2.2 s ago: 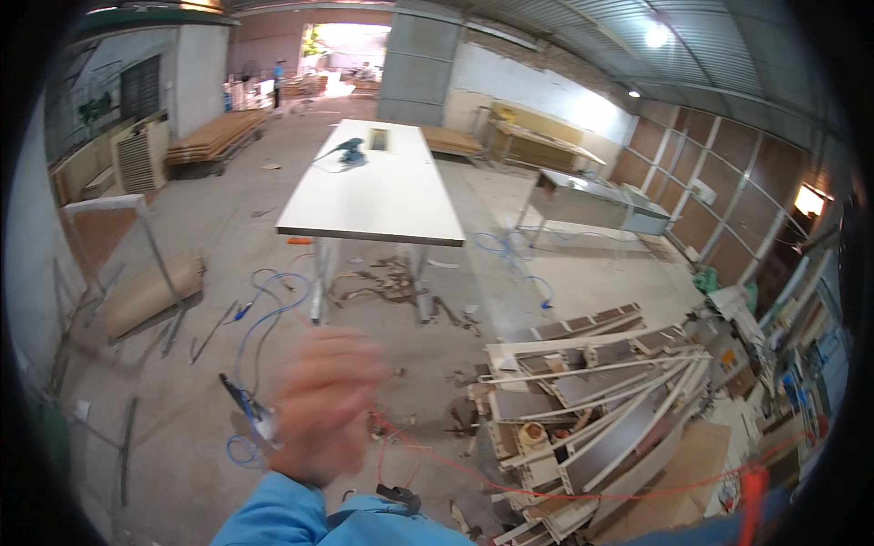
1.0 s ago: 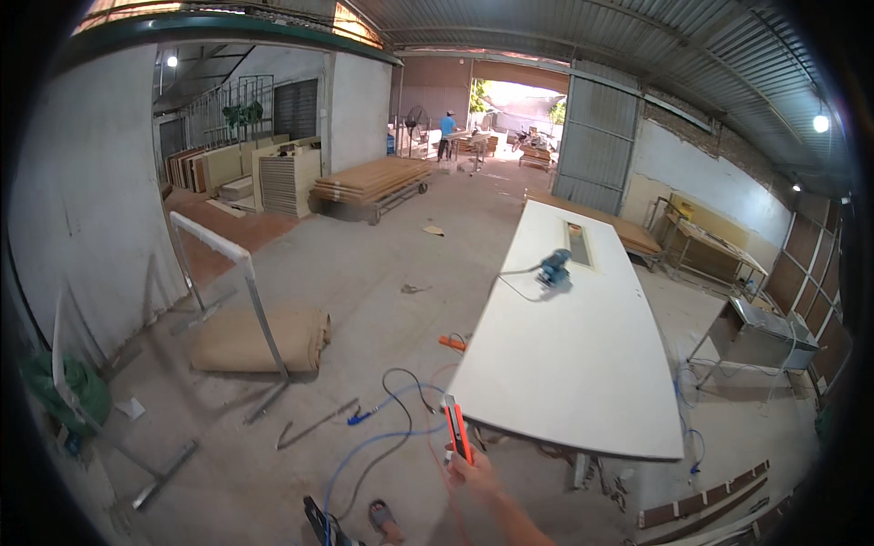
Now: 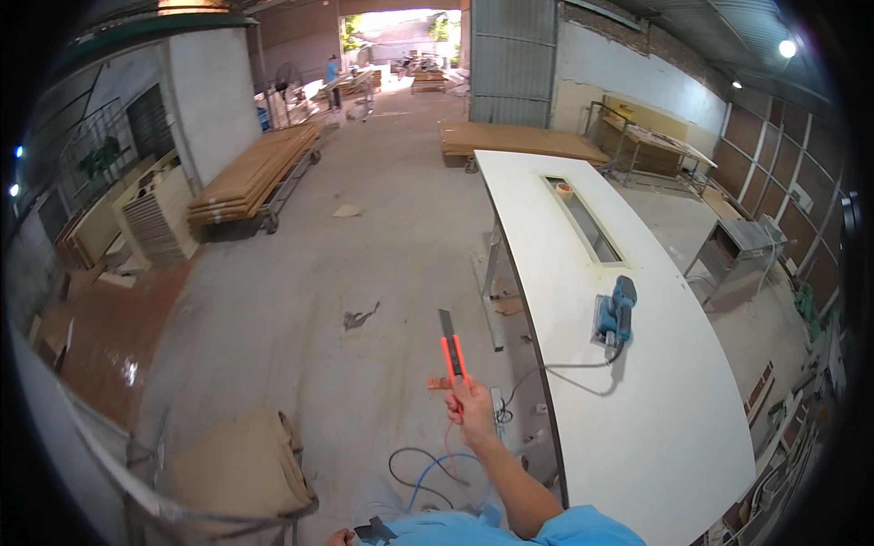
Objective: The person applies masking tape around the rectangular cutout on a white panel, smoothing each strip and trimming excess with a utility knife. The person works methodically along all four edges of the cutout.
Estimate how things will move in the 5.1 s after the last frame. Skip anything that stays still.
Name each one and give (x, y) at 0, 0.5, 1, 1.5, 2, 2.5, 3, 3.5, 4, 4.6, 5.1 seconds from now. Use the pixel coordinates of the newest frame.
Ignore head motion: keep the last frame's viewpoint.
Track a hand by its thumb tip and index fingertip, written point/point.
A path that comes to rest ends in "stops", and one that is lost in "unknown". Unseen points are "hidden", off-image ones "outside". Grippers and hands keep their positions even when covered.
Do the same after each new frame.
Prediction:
orange utility knife: (453, 358) (479, 245) (525, 215) (538, 206) (540, 209) (523, 191) (518, 184) (518, 182) (531, 167) (551, 169) (552, 169)
left hand: (352, 519)/(353, 523) (333, 340)/(333, 350) (424, 230)/(424, 232) (535, 175)/(542, 168) (520, 177)/(534, 177) (553, 174)/(560, 174) (552, 173)/(558, 172) (547, 170)/(552, 171) (546, 168)/(552, 169) (553, 170)/(559, 171) (553, 170)/(559, 172)
right hand: (457, 377)/(445, 381) (477, 247)/(474, 248) (525, 210)/(524, 216) (537, 204)/(535, 207) (542, 207)/(540, 212) (525, 188)/(525, 195) (519, 181)/(519, 188) (521, 179)/(519, 187) (529, 164)/(530, 170) (540, 166)/(554, 166) (539, 166)/(554, 166)

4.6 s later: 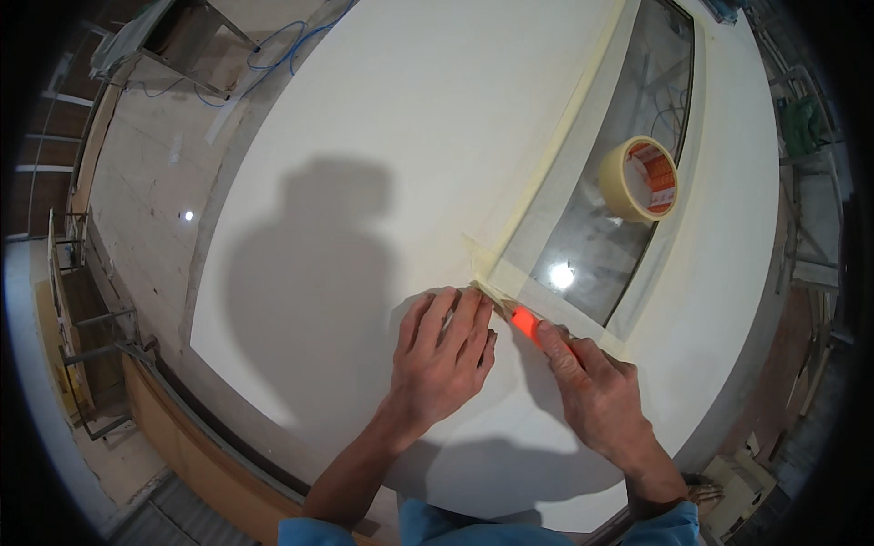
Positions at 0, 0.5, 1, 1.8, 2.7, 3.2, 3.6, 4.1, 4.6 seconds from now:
orange utility knife: (533, 326) (530, 326) (531, 324) (545, 333) (580, 357) (600, 369) (615, 380) (637, 393) (651, 399)
left hand: (482, 337)/(484, 302) (479, 336)/(480, 302) (475, 337)/(477, 304) (474, 337)/(476, 301) (468, 334)/(472, 299) (471, 334)/(466, 296) (471, 334)/(464, 294) (464, 332)/(461, 292) unknown
right hand: (570, 367)/(542, 319) (569, 372)/(540, 318) (575, 375)/(542, 307) (586, 377)/(558, 317) (615, 400)/(594, 348) (628, 412)/(616, 360) (645, 418)/(629, 374) (658, 432)/(648, 386) (671, 433)/(663, 393)

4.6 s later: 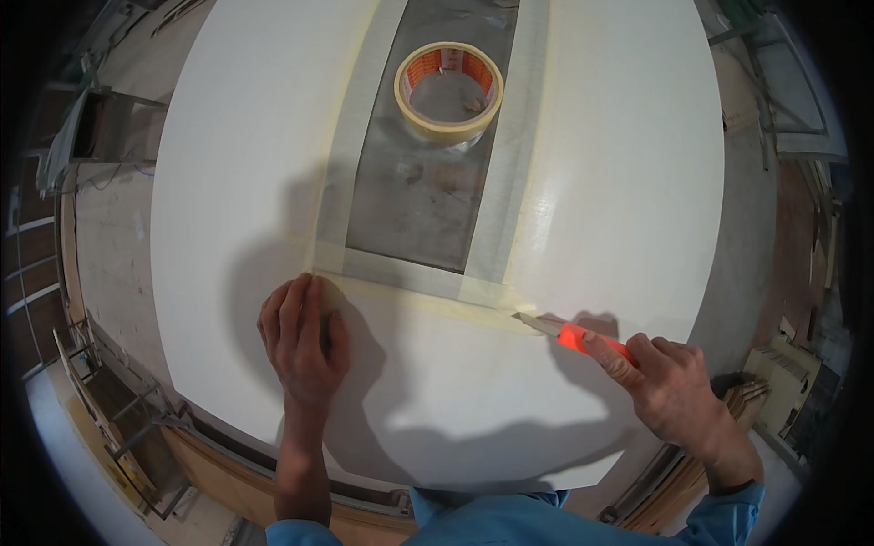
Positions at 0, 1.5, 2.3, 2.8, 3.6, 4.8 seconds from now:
orange utility knife: (580, 339) (560, 280) (554, 335) (519, 350) (507, 356) (578, 279)
right hand: (627, 374)/(588, 331) (544, 319)/(549, 343) (553, 383)/(558, 360) (508, 419)/(534, 363) (479, 423)/(523, 372) (532, 325)/(540, 324)

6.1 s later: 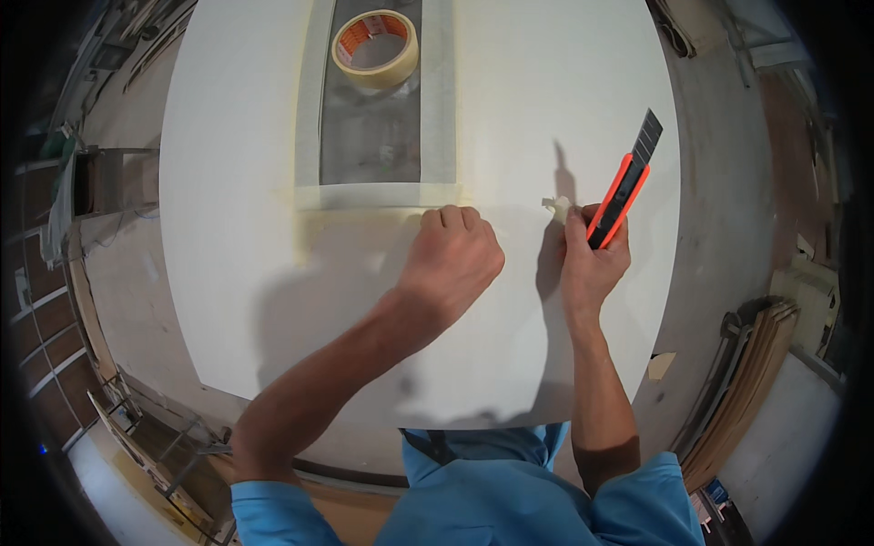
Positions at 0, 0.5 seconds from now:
left hand: (436, 252)/(450, 252) (428, 218)/(431, 213)

